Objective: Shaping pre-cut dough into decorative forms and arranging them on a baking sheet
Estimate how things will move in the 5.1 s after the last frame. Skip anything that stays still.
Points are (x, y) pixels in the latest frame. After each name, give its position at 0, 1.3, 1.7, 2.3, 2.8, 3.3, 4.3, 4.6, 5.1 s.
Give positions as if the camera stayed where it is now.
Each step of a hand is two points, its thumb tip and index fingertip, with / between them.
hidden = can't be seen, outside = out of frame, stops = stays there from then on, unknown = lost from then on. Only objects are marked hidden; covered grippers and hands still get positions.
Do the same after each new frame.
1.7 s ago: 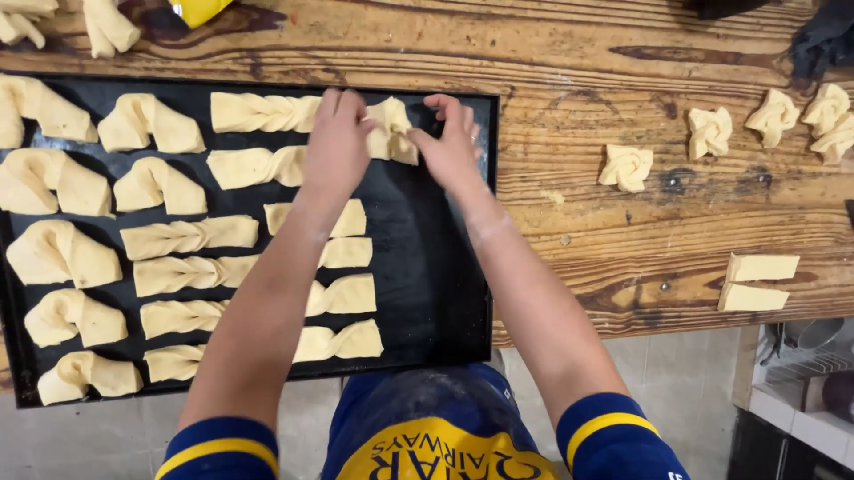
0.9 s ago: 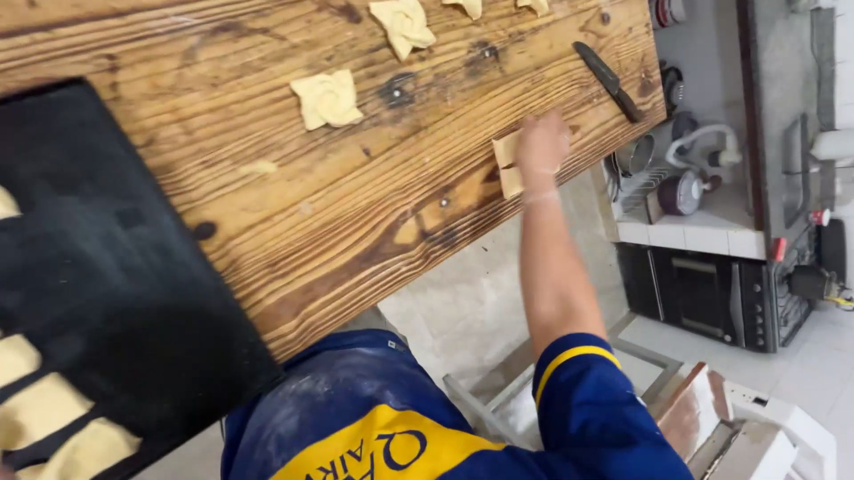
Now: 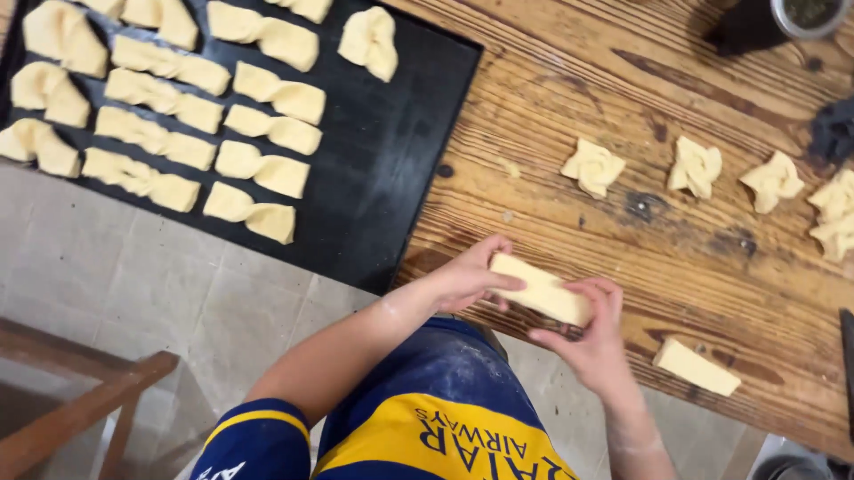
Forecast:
folded dough strip: (540, 289) (262, 162) (294, 122) (363, 97) (361, 93) (365, 105) stops
folded dough strip: (697, 367) (697, 367) (697, 367) (697, 367) (697, 367) (697, 367) (677, 375) (514, 317) (340, 244)
left hand: (525, 284)/(516, 257) (278, 189)/(287, 134) (297, 145)/(292, 102) (345, 98)/(335, 76) (334, 140)/(345, 105) (334, 216)/(345, 214) (491, 314)/(497, 309) (481, 276)/(505, 298) (350, 248)/(357, 224)
right hand: (526, 340)/(565, 287) (325, 159)/(323, 136) (320, 125)/(321, 109) (368, 107)/(380, 91) (364, 145)/(360, 108) (683, 281)/(717, 285) (667, 376)/(697, 359) (541, 336)/(557, 303) (380, 261)/(365, 245)

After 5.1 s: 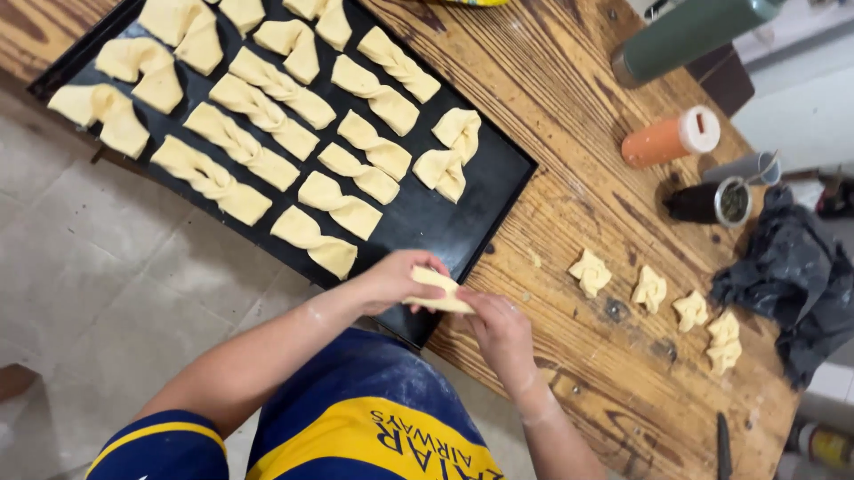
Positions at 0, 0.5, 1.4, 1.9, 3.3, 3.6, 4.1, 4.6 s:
folded dough strip: (438, 291) (408, 242) (419, 227) (424, 202) stops
short twisted dough bow: (314, 241) (314, 241) (314, 241) (314, 241) (313, 250) (355, 281) (397, 273) (397, 273)
short twisted dough bow: (339, 205) (339, 205) (339, 205) (339, 205) (339, 205) (339, 205) (336, 205) (312, 238)
left hand: (446, 296)/(447, 276) (403, 224)/(400, 212) (405, 241)/(413, 207) (408, 195)/(415, 179) (310, 239)/(313, 231) (347, 268)/(357, 238) (321, 190)/(310, 168) (286, 208)/(282, 196)
right hand: (461, 312)/(456, 296) (441, 260)/(422, 246) (432, 232)/(434, 218) (441, 209)/(441, 202) (326, 257)/(335, 240) (372, 272)/(382, 256) (358, 223)/(379, 207) (344, 243)/(359, 237)

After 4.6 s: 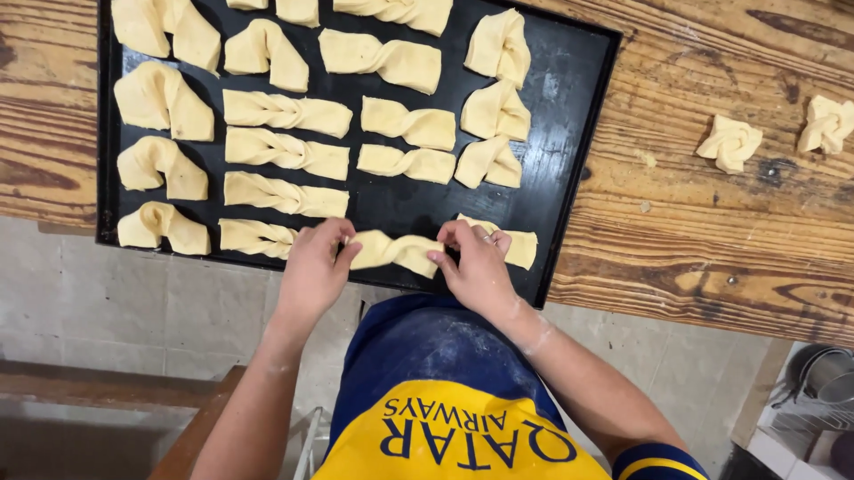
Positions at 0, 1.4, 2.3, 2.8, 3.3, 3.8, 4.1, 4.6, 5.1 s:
left hand: (359, 247)/(350, 238) (350, 78)/(334, 44) (327, 30)/(324, 18) (333, 104)/(330, 78) (243, 109)/(219, 79) (249, 52)/(223, 32) outside outside (224, 178)/(231, 158)
right hand: (430, 255)/(442, 241) (442, 104)/(449, 85) (428, 54)/(441, 46) (443, 115)/(449, 97) (322, 121)/(328, 93) (267, 56)/(282, 41) outside outside (400, 208)/(401, 193)

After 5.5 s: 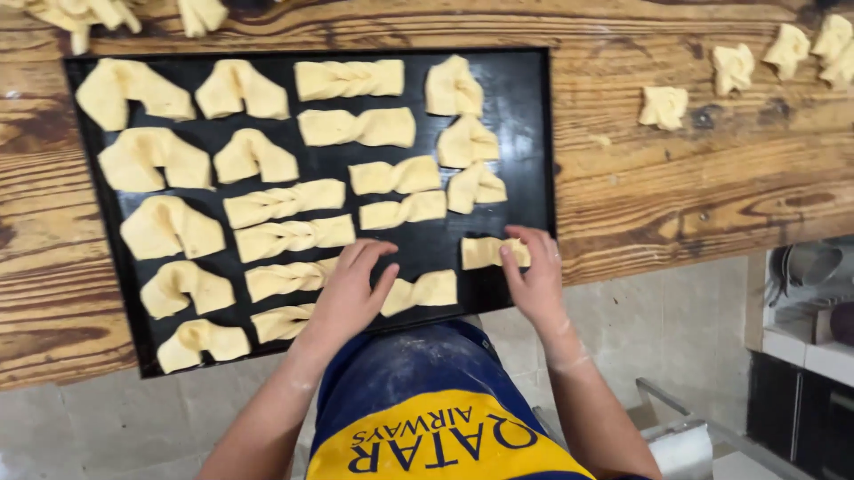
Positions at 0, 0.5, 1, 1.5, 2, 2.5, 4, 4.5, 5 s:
folded dough strip: (475, 188) (478, 180) (535, 197) (588, 190) stops
braided dough strip: (284, 203) (284, 203) (284, 203) (284, 203) (281, 201) (572, 138) (581, 118) stops
bunch of braided dough strips: (290, 277) (290, 277) (290, 277) (290, 277) (290, 277) (290, 277) (302, 316) (301, 343) (656, 239)
left hand: (394, 269)/(396, 249) (484, 186)/(468, 154) (564, 231)/(540, 179) (366, 205)/(352, 193) (260, 217)/(226, 210) (555, 126)/(545, 103) (271, 344)/(278, 314) (273, 363)/(291, 326) (642, 261)/(649, 229)
right hand: (504, 248)/(508, 228) (511, 232)/(517, 202) (555, 207)/(567, 182) (536, 205)/(544, 176) (325, 212)/(329, 188) (599, 154)/(615, 137) (328, 338)/(315, 289) (341, 342)/(325, 318) (667, 265)/(668, 230)

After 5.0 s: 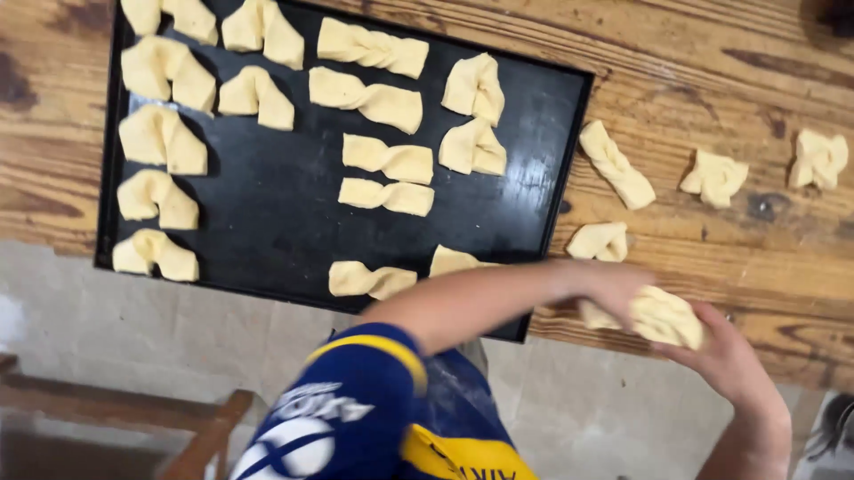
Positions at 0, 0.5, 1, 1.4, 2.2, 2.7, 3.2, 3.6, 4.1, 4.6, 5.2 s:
folded dough piece: (474, 88) (474, 88) (474, 88) (474, 88) (466, 75) (427, 107) (235, 189) (241, 199) stops
folded dough strip: (472, 148) (483, 143) (392, 161) (263, 147) (254, 146) stops
folded dough strip: (598, 243) (598, 243) (598, 243) (598, 243) (598, 243) (598, 243) (598, 243) (598, 243) (595, 236) (367, 258) (223, 252)
bunch of braided dough strips: (657, 316) (682, 293) stops
left hand: (629, 332)/(652, 302) (481, 148)/(473, 110) (377, 175)/(361, 144) (245, 147)/(223, 126) (154, 150)/(140, 138) (132, 188)/(125, 172) (222, 207)/(201, 169) (159, 194)/(151, 174) (170, 254)/(172, 241) (231, 269)/(245, 237) (210, 259)/(200, 236)
right hand: (653, 346)/(671, 310) (578, 209)/(586, 184) (400, 177)/(416, 163) (272, 161)/(281, 139) (473, 72)/(492, 48) (411, 116)/(437, 91) (225, 204)/(243, 166) (392, 211)/(411, 201) (604, 241)/(621, 230) (387, 261)/(390, 232) (235, 258)/(238, 243)

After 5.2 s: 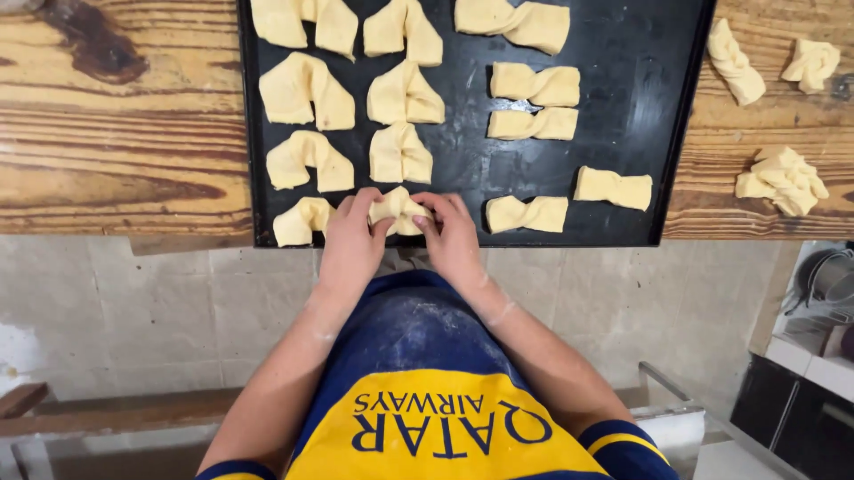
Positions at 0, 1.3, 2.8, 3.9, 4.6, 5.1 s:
folded dough strip: (399, 211) (405, 210) (523, 154) stops
short twisted dough bow: (535, 84) (535, 84) (543, 85) (518, 67) (522, 65) (521, 59)
left hand: (389, 220)/(377, 198) (399, 258)/(408, 221) (520, 89)/(512, 78) (504, 115)/(497, 94) (488, 58)/(479, 45) (515, 108)/(511, 65)
right hand: (418, 214)/(416, 199) (422, 240)/(415, 212) (550, 101)/(570, 88) (579, 92)/(587, 74) (545, 80)/(580, 67) (538, 96)/(536, 65)

